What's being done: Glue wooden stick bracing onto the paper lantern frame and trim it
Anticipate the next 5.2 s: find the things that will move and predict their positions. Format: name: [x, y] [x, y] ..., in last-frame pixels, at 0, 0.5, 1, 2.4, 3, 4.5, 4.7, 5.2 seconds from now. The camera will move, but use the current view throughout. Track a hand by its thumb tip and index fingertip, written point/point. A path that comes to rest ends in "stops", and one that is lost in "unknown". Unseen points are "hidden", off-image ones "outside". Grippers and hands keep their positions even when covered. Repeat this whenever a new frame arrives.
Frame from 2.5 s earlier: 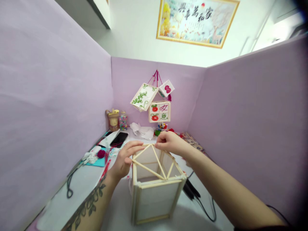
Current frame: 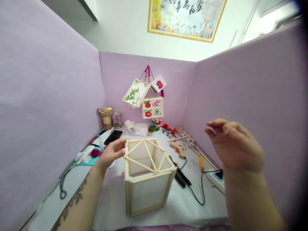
wooden-framed paper lantern: [148, 176] [148, 176] [148, 176] [148, 176] [148, 176] [155, 153] stops
left hand: [124, 152]/[131, 141] [125, 151]/[131, 141] [126, 152]/[132, 143] [125, 150]/[130, 141] [124, 152]/[130, 145] [131, 152]/[133, 151] [131, 152]/[135, 151] [127, 149]/[131, 145]
right hand: [222, 131]/[220, 137] [168, 163]/[166, 168] [160, 168]/[162, 173] [172, 162]/[177, 167] [172, 183]/[172, 182] [172, 145]/[169, 140] [173, 144]/[172, 139] [174, 146]/[171, 141]

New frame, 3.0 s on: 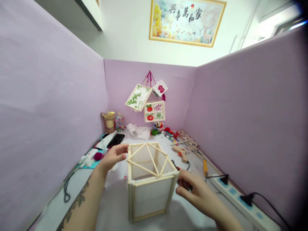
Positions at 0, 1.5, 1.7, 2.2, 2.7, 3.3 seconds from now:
wooden-framed paper lantern: [151, 181] [158, 157] [159, 157] [158, 157] [147, 147] [147, 153]
left hand: [127, 156]/[133, 148] [134, 155]/[135, 154] [134, 155]/[137, 154] [130, 153]/[134, 148] [126, 143]/[127, 141] [133, 154]/[133, 153]
right hand: [175, 187]/[175, 186] [174, 149]/[172, 143] [176, 148]/[174, 143] [176, 150]/[173, 145] [166, 155]/[163, 152] [162, 155]/[160, 152]

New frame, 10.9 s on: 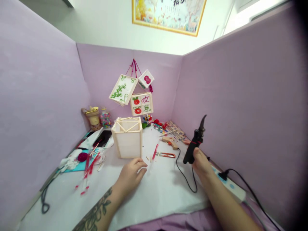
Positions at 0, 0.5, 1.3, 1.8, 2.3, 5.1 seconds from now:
black pruning shears: [174, 143] [167, 136] [147, 138] stops
red plastic chopstick wrapper: [154, 154] [154, 154] [154, 154] [177, 158] [171, 165] hidden
bunch of red plastic wrappers: [88, 170] [88, 170] [88, 170] [88, 170] [75, 162] hidden
left hand: [145, 168]/[148, 166] [152, 182]/[152, 181] [149, 177]/[149, 182] [126, 166]/[124, 158] [74, 169]/[74, 172] [114, 144]/[112, 139]

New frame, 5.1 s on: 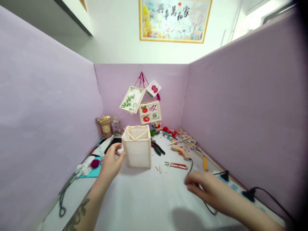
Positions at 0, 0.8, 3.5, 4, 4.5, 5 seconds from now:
wooden-framed paper lantern: [137, 146] [138, 147] [144, 154] [143, 161] stops
left hand: [124, 152]/[122, 146] [127, 156]/[126, 158] [128, 140]/[130, 141] [121, 142]/[125, 140] [126, 155]/[132, 151] [126, 155]/[132, 150]

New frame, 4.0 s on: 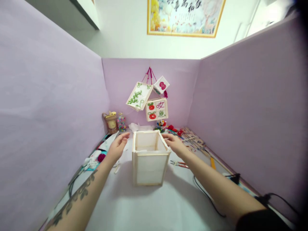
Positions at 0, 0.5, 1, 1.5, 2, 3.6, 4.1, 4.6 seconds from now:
pair of wooden chopsticks: hidden hidden hidden hidden hidden [189, 153] [150, 136] [148, 139]
left hand: [128, 138]/[131, 136] [134, 151]/[140, 148] [134, 151]/[140, 147] [116, 144]/[111, 141] [107, 148]/[105, 147] [143, 189]/[148, 178] [132, 137]/[131, 135] [130, 140]/[129, 135]

